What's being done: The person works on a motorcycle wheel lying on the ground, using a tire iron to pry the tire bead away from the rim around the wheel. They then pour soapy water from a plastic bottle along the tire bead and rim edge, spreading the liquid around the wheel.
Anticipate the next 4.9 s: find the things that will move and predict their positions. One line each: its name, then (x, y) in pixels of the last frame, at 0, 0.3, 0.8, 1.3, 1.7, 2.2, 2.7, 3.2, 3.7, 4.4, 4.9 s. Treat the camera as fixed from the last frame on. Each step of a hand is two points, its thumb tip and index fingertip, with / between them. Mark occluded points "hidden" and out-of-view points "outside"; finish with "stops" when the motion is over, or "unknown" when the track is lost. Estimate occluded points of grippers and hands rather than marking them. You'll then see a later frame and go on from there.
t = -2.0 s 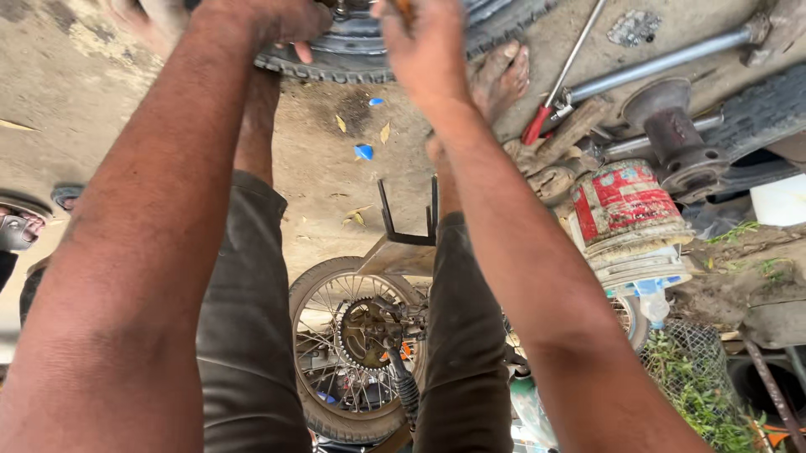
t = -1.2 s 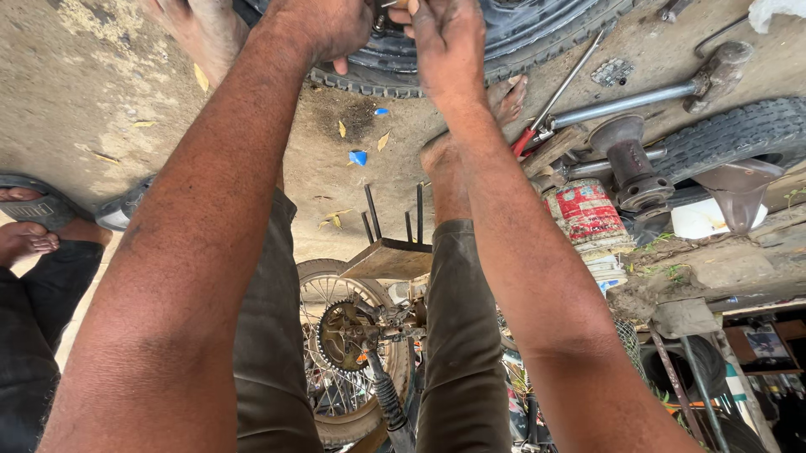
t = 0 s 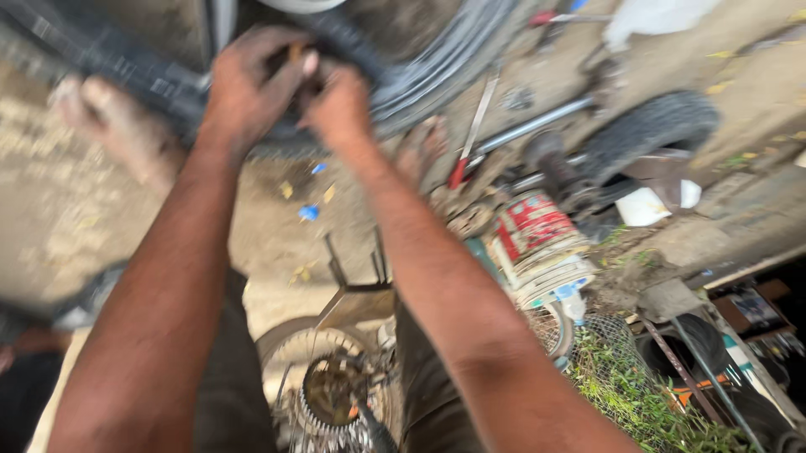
small orange-handled screwdriver: (296, 53) hidden hidden hidden hidden hidden hidden hidden hidden (285, 65) (276, 64)
left hand: (308, 64)/(298, 41) (303, 63)/(300, 49) (296, 60)/(294, 50) (302, 59)/(296, 50) (305, 63)/(292, 52) (298, 59)/(299, 52) (281, 58)/(279, 68) (274, 104)/(263, 83) (281, 98)/(262, 81) (302, 107)/(278, 99) (283, 105)/(277, 99)
right hand: (300, 85)/(295, 80) (287, 92)/(289, 84) (292, 87)/(299, 84) (294, 84)/(301, 79) (290, 78)/(295, 78) (294, 75)/(303, 81) (290, 78)/(290, 79) (274, 64)/(303, 68) (280, 64)/(298, 69) (311, 123)/(320, 126) (281, 307)/(277, 308)

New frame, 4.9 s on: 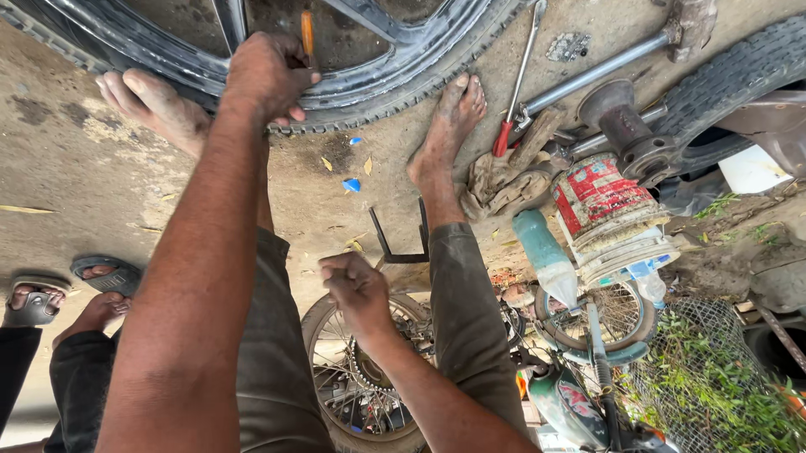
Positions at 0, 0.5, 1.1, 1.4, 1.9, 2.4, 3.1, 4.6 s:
small orange-handled screwdriver: (307, 35) (301, 34) (295, 31) (296, 32) (295, 34) (294, 34) (295, 38) (292, 43)
left hand: (317, 77)/(311, 72) (313, 73)/(304, 70) (311, 77)/(297, 71) (309, 73)/(303, 65) stops
right hand: (322, 273)/(319, 274) (327, 267)/(323, 267) (329, 264)/(324, 263) (329, 265)/(325, 264) (328, 265)/(324, 265) (333, 260)/(328, 262) stops

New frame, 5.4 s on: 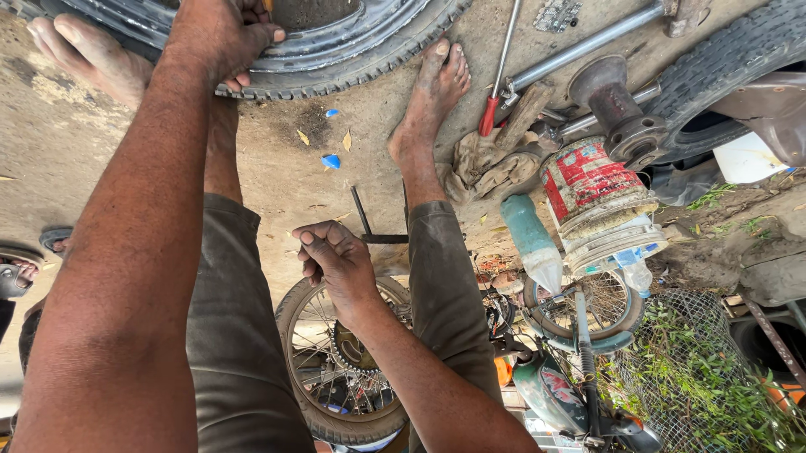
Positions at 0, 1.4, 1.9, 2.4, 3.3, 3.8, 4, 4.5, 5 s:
small orange-handled screwdriver: (267, 6) hidden hidden hidden hidden hidden hidden hidden (459, 129)
left hand: (280, 34)/(262, 29) outside unknown
right hand: (305, 237)/(298, 239) (306, 241)/(299, 245) (307, 240)/(299, 244) (305, 244)/(295, 247) (302, 239)/(297, 242) (301, 192)/(302, 189) (297, 163)/(299, 162) (310, 99)/(313, 112) (338, 159)/(328, 160)

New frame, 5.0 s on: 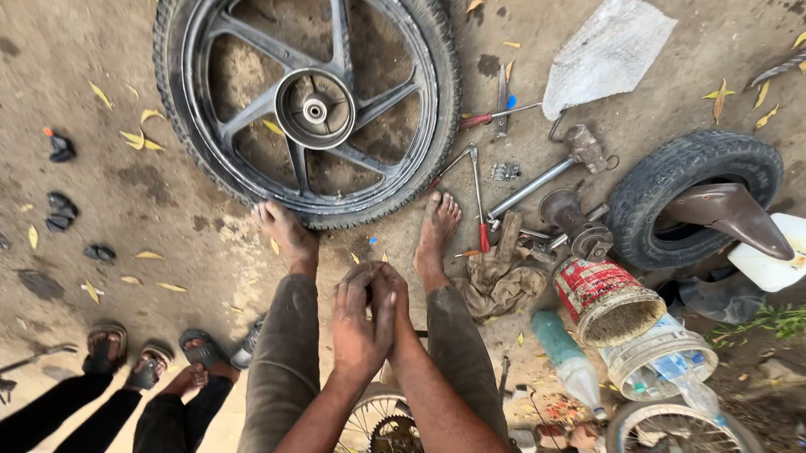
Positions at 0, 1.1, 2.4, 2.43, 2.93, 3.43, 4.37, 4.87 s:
motorcycle alloy wheel with tire: (312, 107) (312, 107) (312, 107) (312, 107) (312, 107) (312, 107) (312, 107) (315, 151)
plastic bottle of blue soapy water: (565, 359) (565, 359) (538, 357) (537, 356) (452, 313) (419, 304) (401, 291) (427, 284)
left hand: (389, 296)/(373, 269) (304, 320)/(299, 306) (345, 360)/(341, 346) (350, 365)/(346, 350) (449, 350)/(500, 306) (418, 338)/(404, 271) (376, 264)/(372, 261) unknown
right hand: (374, 267)/(368, 268) (559, 334)/(561, 332) (527, 398)/(565, 379) (524, 395)/(563, 379) (475, 393)/(506, 339) (419, 340)/(415, 312) (387, 315)/(422, 304) (410, 307)/(448, 294)

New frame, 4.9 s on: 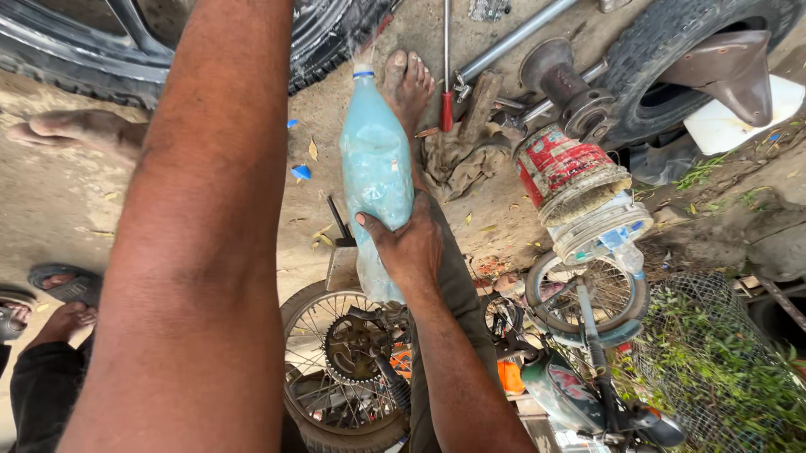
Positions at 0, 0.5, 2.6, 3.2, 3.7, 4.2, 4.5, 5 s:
motorcycle alloy wheel with tire: outside (162, 15) hidden (156, 12) stops
plastic bottle of blue soapy water: (378, 182) (380, 182) (374, 177) (406, 134) (422, 92) (395, 14) outside outside
right hand: (360, 219)/(408, 195) (362, 216)/(408, 194) (356, 219)/(400, 205) (381, 179)/(432, 164) (392, 143)/(454, 126) (366, 92)/(439, 69) (323, 76)/(412, 35) (335, 87)/(420, 58)

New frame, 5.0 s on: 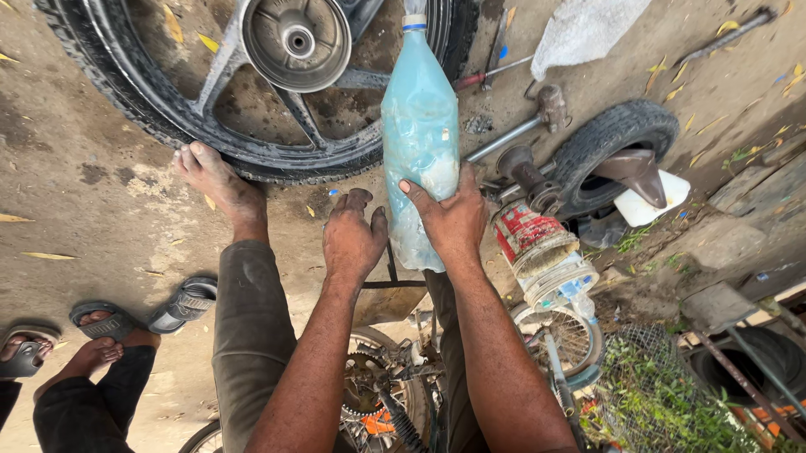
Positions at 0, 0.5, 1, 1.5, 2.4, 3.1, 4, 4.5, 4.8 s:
motorcycle alloy wheel with tire: (287, 50) (287, 50) (287, 50) (287, 50) (287, 50) (305, 124) (483, 125) (423, 132) (389, 121)
plastic bottle of blue soapy water: (421, 145) (425, 204) (390, 245) (366, 256) (359, 262) (390, 239) (504, 200) (479, 216) (455, 209)
left hand: (379, 213)/(367, 197) (374, 247)/(366, 234) (353, 259)/(346, 249) (339, 263)/(336, 249) (332, 261)/(327, 259) (344, 186)/(326, 153) (518, 184)/(450, 174) (289, 98)/(346, 68) unknown
right hand: (401, 187)/(446, 171) (407, 233)/(436, 227) (376, 270)/(407, 262) (356, 287)/(386, 270) (351, 292)/(378, 274) (386, 274)/(409, 257) (462, 224)/(496, 204) (450, 240)/(478, 218) (431, 239)/(456, 215)

